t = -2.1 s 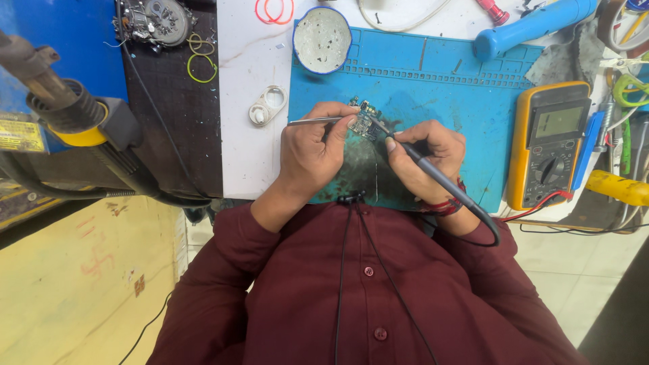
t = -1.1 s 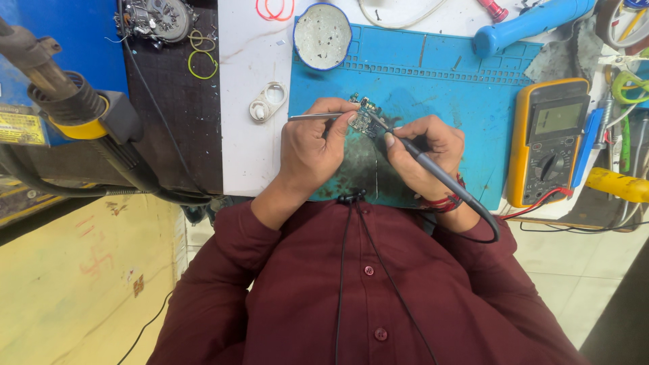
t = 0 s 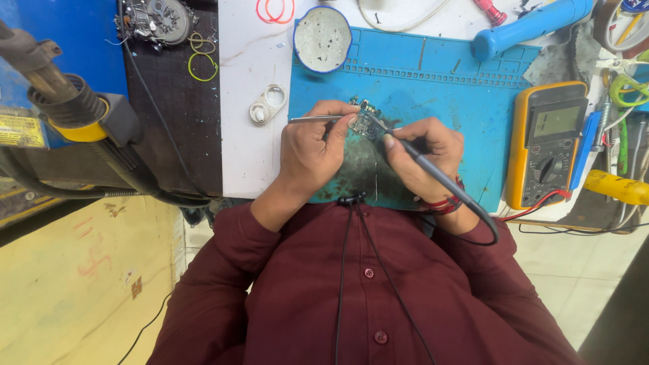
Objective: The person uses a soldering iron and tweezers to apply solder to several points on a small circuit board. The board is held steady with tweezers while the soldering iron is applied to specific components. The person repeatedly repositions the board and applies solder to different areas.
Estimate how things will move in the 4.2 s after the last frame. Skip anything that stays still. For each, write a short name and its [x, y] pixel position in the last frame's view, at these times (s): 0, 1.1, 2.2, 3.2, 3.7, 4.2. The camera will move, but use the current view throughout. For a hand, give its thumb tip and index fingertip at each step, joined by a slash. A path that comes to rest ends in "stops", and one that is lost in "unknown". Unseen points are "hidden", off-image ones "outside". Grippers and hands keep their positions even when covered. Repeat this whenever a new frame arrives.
grey soldering iron: [421, 160] [423, 155] [422, 157] [420, 156] [442, 159] [430, 160]
right hand: [394, 136]/[403, 134] [393, 130]/[401, 129] [393, 133]/[401, 131] [390, 133]/[399, 130] [409, 135]/[419, 133] [401, 137]/[409, 135]

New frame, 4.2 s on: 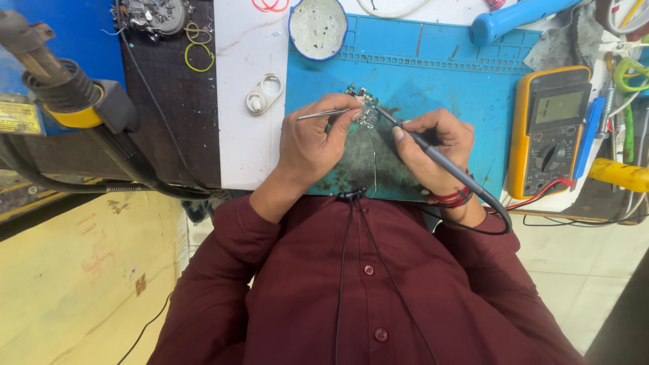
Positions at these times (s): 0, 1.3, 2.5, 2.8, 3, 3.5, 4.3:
grey soldering iron: [431, 152] [430, 154] [430, 150] [430, 151] [441, 146] [450, 141] [476, 149]
metal tweezers: [329, 113] [329, 114] [330, 112] [329, 112] [330, 109] [310, 93] [298, 114]
small circuit board: [365, 107] [365, 108] [365, 107] [366, 107] [366, 105] [365, 100] [363, 94]
left hand: [357, 110]/[356, 103] [358, 111]/[357, 104] [359, 110]/[357, 103] [359, 110]/[357, 102] [358, 108]/[357, 101] [349, 93]/[349, 85] [331, 111]/[329, 101]
right hand: [401, 129]/[410, 127] [400, 130]/[409, 129] [399, 126]/[407, 123] [400, 126]/[409, 124] [410, 119]/[420, 115] [420, 106]/[427, 108] [444, 121]/[447, 120]

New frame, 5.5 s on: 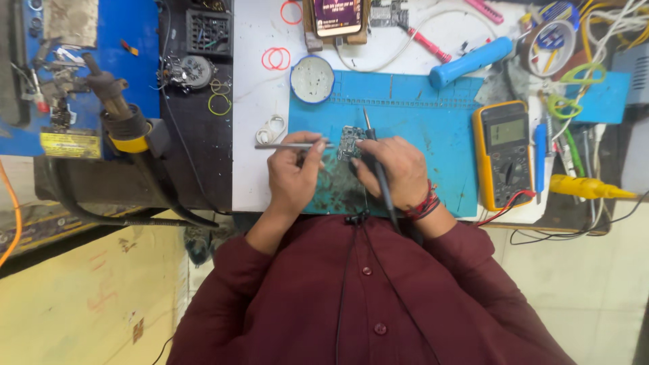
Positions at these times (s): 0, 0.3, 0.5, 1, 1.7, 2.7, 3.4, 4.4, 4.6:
grey soldering iron: [378, 165] [405, 159] [412, 172] [405, 177] stops
metal tweezers: [294, 146] [313, 149] [314, 150] [322, 157] stops
left hand: [321, 144]/[318, 139] [336, 146]/[334, 142] [340, 148]/[338, 142] [344, 152]/[344, 145] stops
right hand: [355, 163]/[361, 141] [386, 144]/[395, 130] [385, 148]/[392, 145] [375, 156]/[382, 153] [375, 156]/[382, 153] [375, 155]/[382, 152] [375, 155]/[382, 152] [379, 154]/[386, 151] [380, 155]/[388, 153]

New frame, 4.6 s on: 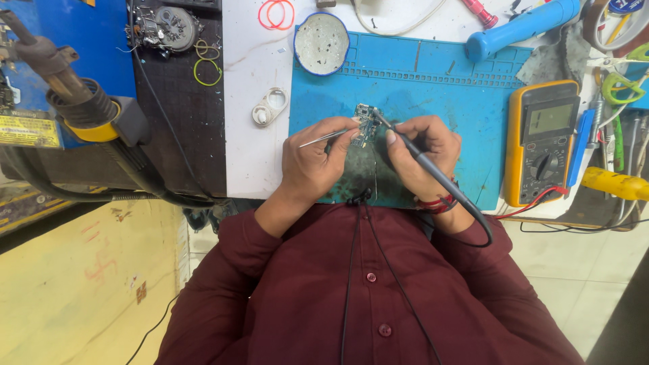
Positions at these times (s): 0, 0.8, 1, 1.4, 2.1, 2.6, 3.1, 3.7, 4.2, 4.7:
grey soldering iron: [422, 158] [418, 161] [418, 162] [418, 162] [409, 153] [395, 146] [420, 149] [416, 165] stops
metal tweezers: [328, 137] [324, 135] [324, 135] [325, 136] [310, 125] [320, 125] [315, 127] [323, 132] stops
left hand: [355, 131]/[353, 123] [352, 129]/[349, 121] [353, 130]/[350, 121] [353, 129]/[350, 122] [344, 120]/[340, 112] [349, 122]/[344, 115] [346, 122]/[344, 114] [351, 126]/[348, 120] stops
right hand: [392, 131]/[402, 129] [388, 136]/[398, 136] [388, 136]/[397, 135] [389, 135]/[398, 136] [376, 127]/[390, 109] [375, 138]/[382, 96] [399, 124]/[412, 111] [393, 142]/[399, 143] stops

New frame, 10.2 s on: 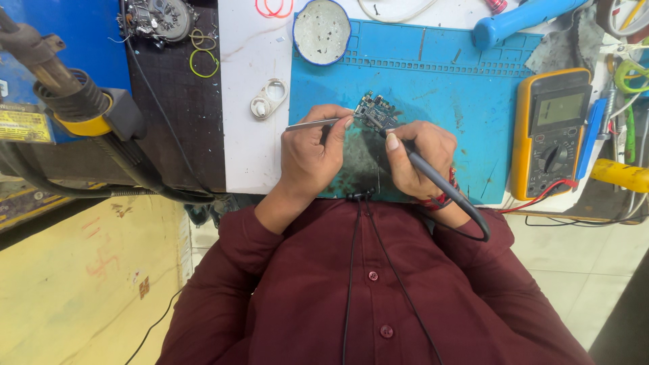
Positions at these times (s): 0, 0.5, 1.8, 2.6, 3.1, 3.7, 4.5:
grey soldering iron: [416, 159] [416, 159] [415, 159] [414, 159] [414, 160] [419, 153] [397, 123]
metal tweezers: [318, 123] [318, 122] [318, 122] [317, 122] [318, 123] [318, 118] [304, 99]
small circuit board: [376, 114] [376, 112] [375, 113] [376, 113] [375, 112] [374, 111] [366, 104]
left hand: [348, 117]/[345, 112] [348, 116]/[345, 112] [347, 116]/[345, 111] [347, 116]/[344, 112] [347, 116]/[345, 112] [348, 113]/[345, 108] [339, 94]/[334, 89]
right hand: [391, 134]/[398, 137] [390, 134]/[398, 138] [390, 136]/[397, 138] [390, 135]/[398, 139] [390, 136]/[397, 139] [392, 119]/[395, 106] [389, 111]/[383, 84]

